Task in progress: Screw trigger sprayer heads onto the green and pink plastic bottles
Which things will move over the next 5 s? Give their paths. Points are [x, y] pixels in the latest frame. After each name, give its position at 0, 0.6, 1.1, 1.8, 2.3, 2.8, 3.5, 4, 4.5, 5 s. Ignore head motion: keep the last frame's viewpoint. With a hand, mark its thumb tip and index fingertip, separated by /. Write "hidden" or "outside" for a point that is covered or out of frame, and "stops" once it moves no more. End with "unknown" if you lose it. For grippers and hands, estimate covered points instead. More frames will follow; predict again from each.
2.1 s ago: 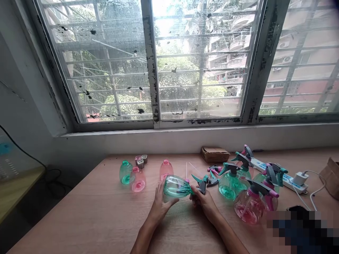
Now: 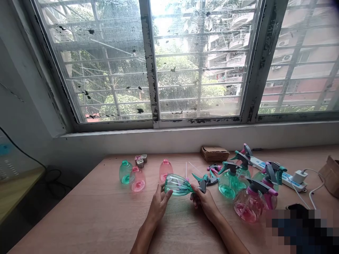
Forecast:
green plastic bottle: [177, 185] [180, 184] [180, 184] [181, 183] [181, 185] [181, 184] [178, 187] [177, 188] [177, 189] [185, 202]
teal and gray trigger sprayer head: [202, 183] [205, 182] [206, 183] [206, 183] [206, 183] [206, 183] [204, 189] [204, 191] [204, 181] [200, 190]
left hand: [172, 189]/[171, 183] [174, 192]/[172, 181] [174, 192]/[172, 182] [174, 191]/[174, 182] [176, 195]/[172, 185] [176, 193]/[173, 184] [169, 188]/[168, 184] unknown
right hand: [193, 184]/[193, 194] [194, 183]/[197, 195] [194, 183]/[197, 195] [195, 183]/[197, 193] [195, 183]/[197, 193] [195, 183]/[197, 194] [193, 189]/[197, 198] [193, 189]/[197, 206] [200, 185]/[194, 191] [189, 193]/[190, 184]

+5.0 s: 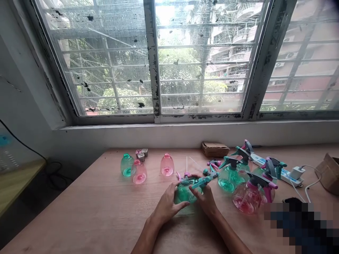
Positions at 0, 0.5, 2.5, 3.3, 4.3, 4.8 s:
green plastic bottle: [185, 193] [189, 199] [222, 193] stops
teal and gray trigger sprayer head: [200, 182] [189, 179] [222, 173] stops
pink plastic bottle: [167, 165] [167, 165] [167, 165] [164, 166] [161, 163] [159, 166]
pink and gray trigger sprayer head: hidden hidden [184, 180] [183, 179] [192, 168] [199, 173]
left hand: [189, 204]/[184, 182] [191, 216]/[189, 188] [167, 168]/[163, 163] [168, 168]/[164, 163] [159, 164]/[160, 161] [155, 165]/[154, 163]
right hand: [190, 184]/[190, 176] [183, 189]/[184, 180] [178, 182]/[187, 168] [186, 170]/[187, 166] [195, 169]/[188, 167] [206, 168]/[199, 170]

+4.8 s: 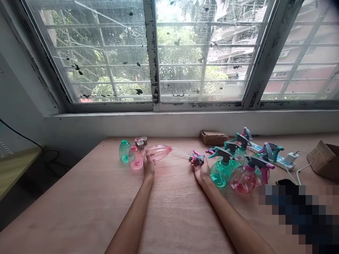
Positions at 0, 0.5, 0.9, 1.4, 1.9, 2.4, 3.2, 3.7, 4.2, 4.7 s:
pink plastic bottle: [158, 152] [170, 156] [170, 158] [174, 158] stops
left hand: [154, 152]/[152, 150] [162, 153]/[163, 153] [167, 155]/[167, 153] [173, 161]/[170, 151] [174, 164]/[169, 151] [173, 165]/[169, 150] [175, 169]/[170, 153] stops
right hand: [204, 155]/[197, 157] [190, 156]/[189, 158] [185, 161]/[185, 160] [188, 159]/[188, 163] [186, 161]/[187, 161] [186, 161]/[187, 162] [187, 160]/[187, 163] stops

